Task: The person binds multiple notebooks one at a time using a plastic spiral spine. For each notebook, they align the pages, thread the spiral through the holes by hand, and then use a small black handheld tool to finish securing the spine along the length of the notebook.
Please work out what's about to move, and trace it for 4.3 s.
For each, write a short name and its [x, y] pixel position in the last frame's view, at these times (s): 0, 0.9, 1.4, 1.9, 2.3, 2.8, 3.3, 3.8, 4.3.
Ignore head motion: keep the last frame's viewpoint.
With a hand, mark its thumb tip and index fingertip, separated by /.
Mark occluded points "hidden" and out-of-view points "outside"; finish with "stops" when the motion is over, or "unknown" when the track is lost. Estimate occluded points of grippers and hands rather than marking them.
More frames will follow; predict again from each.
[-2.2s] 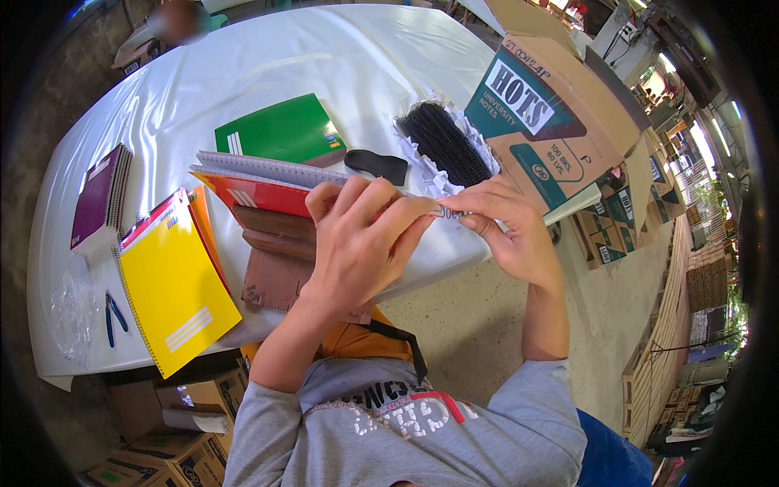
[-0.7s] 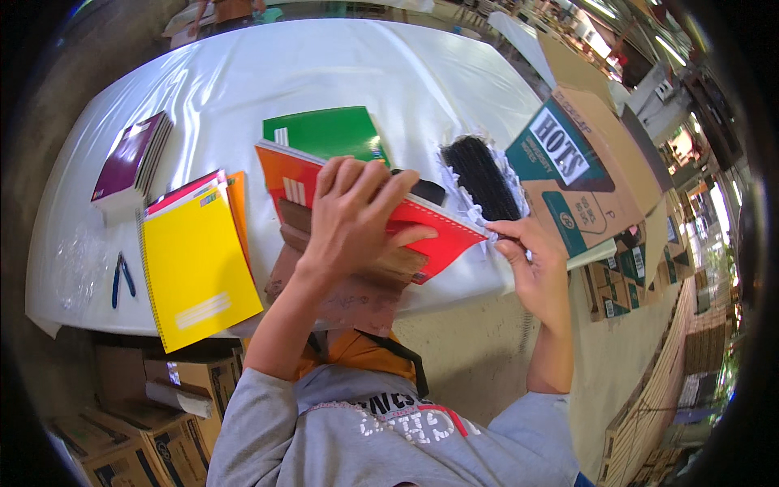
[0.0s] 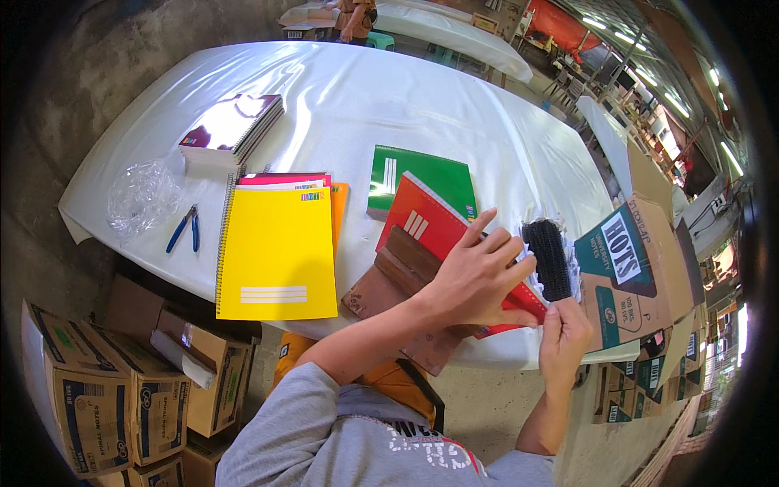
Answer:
red notebook: [441, 234] [440, 232] [418, 214] [423, 226] [424, 216] [421, 223] [420, 218] [411, 222] [475, 274]
black spiral coil: [550, 309] [562, 313] [541, 290] [545, 310] [556, 308] [547, 329] [544, 308] [550, 328] [546, 328]
left hand: [530, 314]/[522, 265] [520, 296]/[498, 253] [505, 281]/[484, 238] [518, 306]/[518, 272] [520, 285]/[498, 243] [513, 300]/[492, 260] [516, 296]/[498, 257] [503, 288]/[480, 256] [508, 302]/[475, 258]
right hand: [553, 308]/[552, 310] [560, 318]/[558, 304] [542, 295]/[546, 285] [540, 313]/[546, 303] [543, 306]/[556, 295] [541, 318]/[548, 307] [539, 296]/[542, 301] [541, 266]/[533, 243] [504, 276]/[512, 240]

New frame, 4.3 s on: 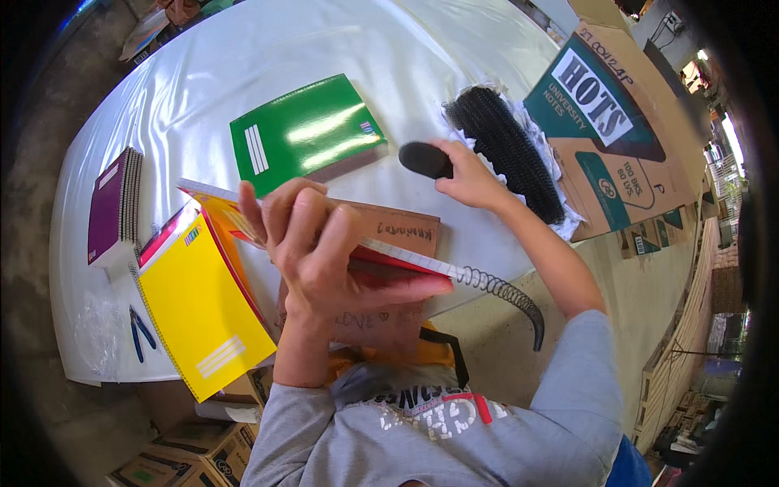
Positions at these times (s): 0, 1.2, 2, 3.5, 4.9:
red notebook: [365, 262] [351, 258] [358, 233] [336, 213] [259, 206]
small black handheld tool: [426, 159] [419, 205] [426, 177] [257, 136] hidden
black spiral coil: [509, 292] [503, 305] [477, 233] [381, 189] [220, 252]
left hand: [438, 269]/[352, 240] [422, 281]/[343, 207] [339, 221]/[267, 196] [279, 203]/[208, 164] [55, 204]/[78, 170]
right hand: [443, 185]/[433, 135] [435, 218]/[428, 208] [408, 173]/[393, 156] [275, 141]/[250, 136] [254, 147]/[258, 94]

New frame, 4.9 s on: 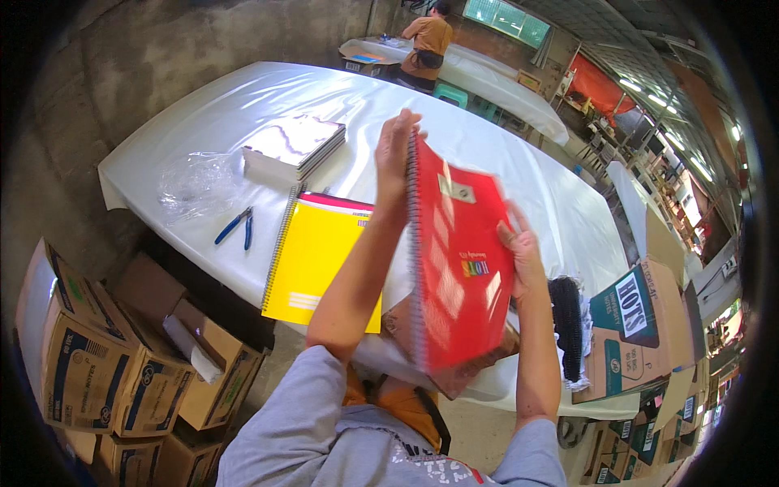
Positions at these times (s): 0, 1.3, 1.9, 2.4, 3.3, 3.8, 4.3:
red notebook: [460, 250] [343, 274] [334, 283] [297, 280] [341, 232] stops
brown wooden stand: [444, 365] [444, 365] [444, 365] [444, 365] [444, 365] [451, 330] [465, 330]
black spiral coil: [415, 250] [310, 283] [275, 312] [268, 293] [290, 228] stops
left hand: [408, 117]/[422, 125] [269, 188]/[279, 193] [245, 231]/[259, 233] [257, 240]/[264, 241] [282, 292]/[264, 272] [399, 360]/[414, 317] [464, 232]/[431, 216]
right hand: [501, 224]/[504, 202] [378, 272]/[363, 235] [369, 265]/[373, 209] [382, 320]/[364, 280] [417, 292]/[402, 283] [486, 329]/[489, 291] [512, 259]/[516, 247]

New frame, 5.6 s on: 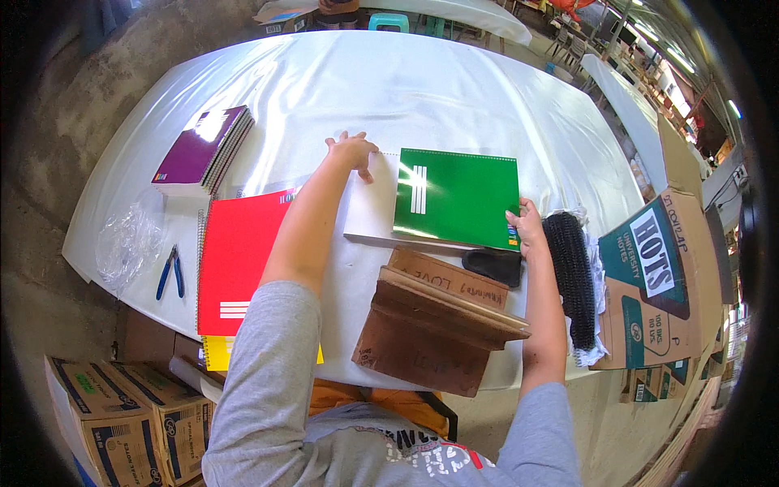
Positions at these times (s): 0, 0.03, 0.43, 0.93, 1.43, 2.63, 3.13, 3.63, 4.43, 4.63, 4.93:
green notebook: [455, 198] [455, 199] [458, 197] [458, 196] [457, 198] [448, 160] [445, 166] [453, 140] [425, 154] [416, 161] [400, 164]
left hand: [366, 186]/[377, 145] [366, 188]/[377, 148] [371, 182]/[376, 146] [366, 182]/[376, 146] [373, 152]/[359, 132] [399, 117]/[392, 109] [392, 143]/[389, 122] [403, 179]/[387, 147] [381, 239]/[357, 210] [379, 244]/[355, 217] [377, 246]/[354, 219]
right hand: [505, 214]/[512, 201] [505, 214]/[512, 202] [505, 214]/[513, 201] [504, 214]/[512, 202] [505, 216]/[513, 203] [504, 184]/[518, 168] [494, 187]/[500, 171] [507, 184]/[520, 165] [541, 232]/[554, 193] [538, 242]/[551, 199] [529, 237]/[536, 195]

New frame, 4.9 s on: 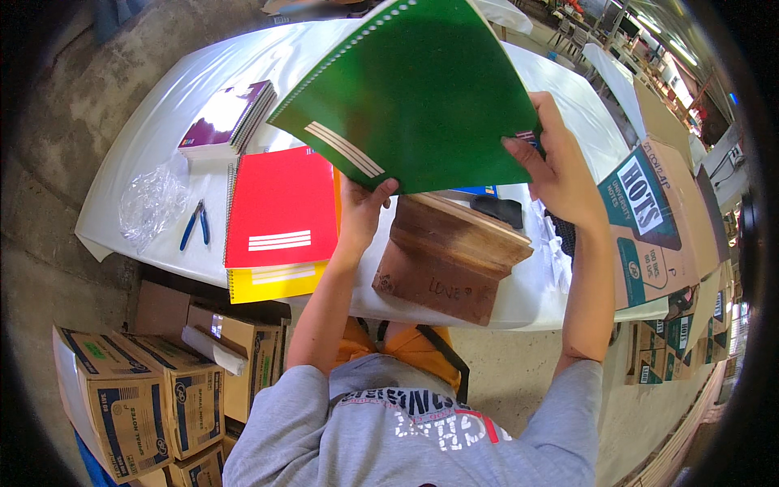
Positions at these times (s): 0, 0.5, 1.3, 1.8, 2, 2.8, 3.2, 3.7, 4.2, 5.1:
green notebook: [411, 103] [447, 178] [478, 200] [459, 202] [458, 202] [457, 199] [457, 203] [463, 202] [446, 200] [453, 206]
left hand: [393, 179]/[372, 159] [354, 168]/[350, 145] [384, 150]/[403, 150] [381, 187]/[382, 180] [383, 210]/[380, 200] [399, 169]/[381, 157] [370, 205]/[368, 201] [360, 161]/[334, 138] [389, 159]/[381, 151] [446, 204]/[431, 165]
right hand: [513, 143]/[513, 109] [518, 214]/[526, 190] [510, 238]/[525, 217] [500, 249]/[516, 223] [545, 216]/[568, 191] [505, 236]/[519, 226] [509, 239]/[511, 234] [542, 254]/[571, 211] [483, 231]/[515, 161] [536, 237]/[536, 200]

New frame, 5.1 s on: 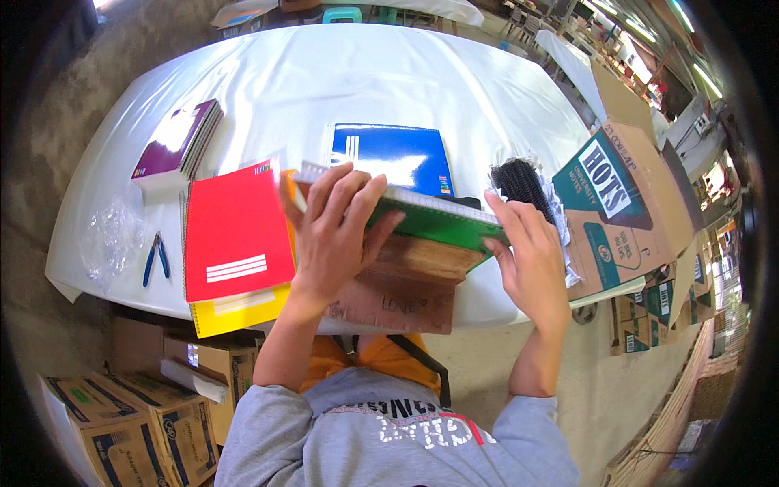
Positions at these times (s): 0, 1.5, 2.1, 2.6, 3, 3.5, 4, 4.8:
green notebook: [408, 217] [407, 206] [410, 221] [394, 210] [388, 212] [396, 209] [390, 209] [397, 234]
black spiral coil: hidden hidden [531, 144] [566, 218] [540, 254] [519, 253] [518, 253] [523, 275]
left hand: [401, 215]/[380, 176] [517, 227]/[493, 211] [485, 252]/[462, 235] [493, 255]/[473, 237] [487, 255]/[466, 237] [496, 255]/[481, 237] [496, 250]/[477, 226] [468, 260]/[437, 225]
right hand: [500, 239]/[497, 201] [505, 200]/[513, 196] [533, 162]/[531, 151] [570, 209]/[557, 183] [519, 259]/[530, 221] [519, 261]/[518, 241] [517, 260]/[510, 236] [499, 283]/[505, 258]

